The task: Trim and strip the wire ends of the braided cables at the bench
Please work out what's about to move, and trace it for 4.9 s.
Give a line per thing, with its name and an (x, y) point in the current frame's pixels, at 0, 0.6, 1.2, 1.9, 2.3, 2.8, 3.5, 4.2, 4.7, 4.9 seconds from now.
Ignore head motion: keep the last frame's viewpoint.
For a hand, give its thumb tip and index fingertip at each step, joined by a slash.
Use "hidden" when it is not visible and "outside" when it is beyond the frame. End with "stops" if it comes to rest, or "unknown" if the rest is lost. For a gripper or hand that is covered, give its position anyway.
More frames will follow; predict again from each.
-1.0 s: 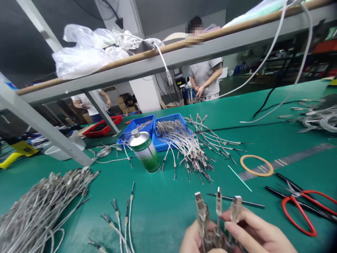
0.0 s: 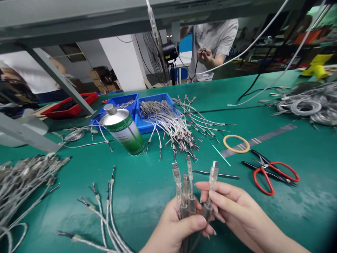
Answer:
bunch of braided USB cables: (191, 207) (192, 208) (198, 212) (199, 215) (201, 215) (198, 213) (199, 212) (203, 214) (198, 206) (199, 206)
left hand: (208, 221)/(202, 208) (207, 221)/(210, 215) (215, 228)/(210, 215) (217, 230)/(217, 223) (218, 230)/(220, 226) (215, 227)/(212, 220) (214, 225)/(205, 203) (217, 228)/(206, 218) (212, 218)/(210, 202) (212, 216)/(211, 196)
right hand: (209, 191)/(196, 186) (208, 192)/(202, 200) (211, 193)/(211, 203) (212, 196)/(215, 206) (212, 195)/(219, 203) (211, 190)/(218, 201) (205, 193)/(207, 198) (206, 192)/(210, 203) (208, 192)/(208, 195) (211, 190)/(207, 195)

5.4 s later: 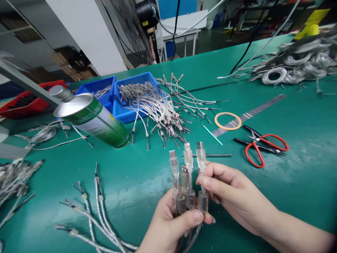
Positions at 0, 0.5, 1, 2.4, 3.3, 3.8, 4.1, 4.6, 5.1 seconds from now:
bunch of braided USB cables: (190, 201) (192, 204) (190, 203) (188, 204) (186, 208) (184, 208) (184, 206) (186, 209) (184, 209)
left hand: (206, 213)/(203, 195) (208, 215)/(203, 193) (194, 202)/(195, 192) (192, 201)/(187, 203) (190, 201)/(186, 204) (190, 201)/(186, 203) (190, 204)/(192, 206) (196, 212)/(195, 213) (198, 212)/(190, 209)
right hand: (201, 179)/(208, 189) (197, 185)/(197, 186) (198, 182)/(205, 190) (197, 185)/(215, 192) (196, 184)/(215, 192) (194, 179)/(196, 190) (193, 185)/(187, 191) (197, 183)/(187, 187) (193, 182)/(188, 179)

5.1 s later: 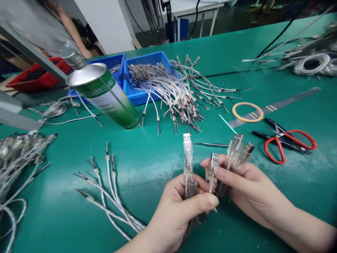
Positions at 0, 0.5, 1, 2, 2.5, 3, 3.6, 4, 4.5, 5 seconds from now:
bunch of braided USB cables: (203, 193) (203, 192) (206, 195) (210, 194) (211, 194) (213, 193) (211, 199) (218, 194) (215, 201) (214, 197)
left hand: (219, 197)/(208, 194) (212, 192)/(210, 193) (218, 200)/(217, 204) (221, 199)/(215, 177) (222, 202)/(210, 194) (216, 191)/(214, 190) (210, 184)/(204, 184) (218, 200)/(207, 187) (211, 187)/(208, 188) (210, 189)/(206, 180)
right hand: (215, 168)/(207, 164) (219, 169)/(205, 162) (224, 176)/(218, 176) (207, 181)/(204, 180) (211, 179)/(211, 188) (211, 179)/(217, 188) (214, 170)/(206, 166) (226, 157)/(214, 156) (218, 171)/(210, 168) (222, 160)/(221, 167)

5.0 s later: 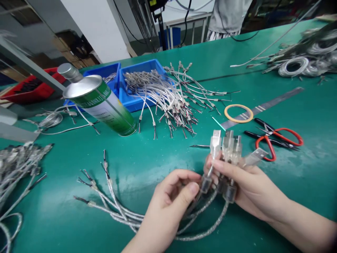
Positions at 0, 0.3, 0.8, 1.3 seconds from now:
bunch of braided USB cables: (206, 197) (214, 201) (201, 198) (191, 191)
left hand: (202, 189)/(200, 181) (230, 219)/(222, 209) (223, 204)/(218, 199) (207, 189)/(209, 186)
right hand: (212, 161)/(211, 167) (216, 153)/(209, 157) (212, 152)/(201, 147) (217, 151)/(203, 153)

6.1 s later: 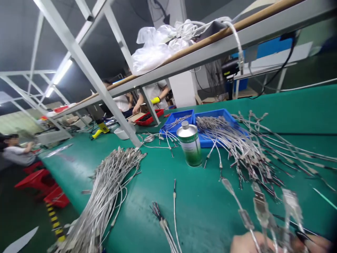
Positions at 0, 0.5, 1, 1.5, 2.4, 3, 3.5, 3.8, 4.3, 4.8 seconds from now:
bunch of braided USB cables: hidden hidden outside outside (269, 246) (270, 250) (268, 250) outside (270, 251) (265, 251)
black-handled wire cutters: hidden hidden outside outside (319, 243) (330, 246) (324, 230) outside (316, 236) outside

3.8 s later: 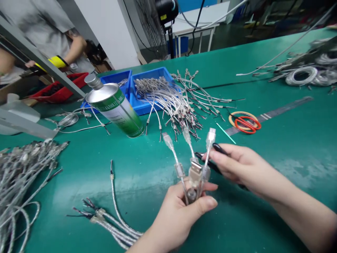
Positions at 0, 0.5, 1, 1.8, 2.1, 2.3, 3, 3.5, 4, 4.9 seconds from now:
bunch of braided USB cables: (192, 193) (183, 186) (181, 188) (179, 187) (182, 190) (181, 188) (185, 189) (181, 189) (182, 186) (184, 189)
black-handled wire cutters: (219, 155) (209, 159) (205, 178) (200, 178) (207, 181) (206, 167) (217, 161) (205, 164) (225, 146) (208, 161)
left hand: (215, 199)/(214, 190) (202, 184)/(201, 180) (198, 181)/(196, 180) (198, 181)/(195, 178) (200, 181)/(197, 179) (200, 181)/(198, 179) (204, 187)/(206, 184) (203, 186)/(201, 179) (193, 176)/(202, 180) (203, 185)/(201, 183)
right hand: (210, 150)/(214, 159) (203, 162)/(199, 169) (198, 177)/(194, 178) (197, 179)/(192, 182) (197, 177)/(194, 179) (203, 169)/(192, 167) (206, 159)/(201, 165) (203, 165)/(194, 165) (211, 147)/(211, 137) (205, 164)/(199, 167)

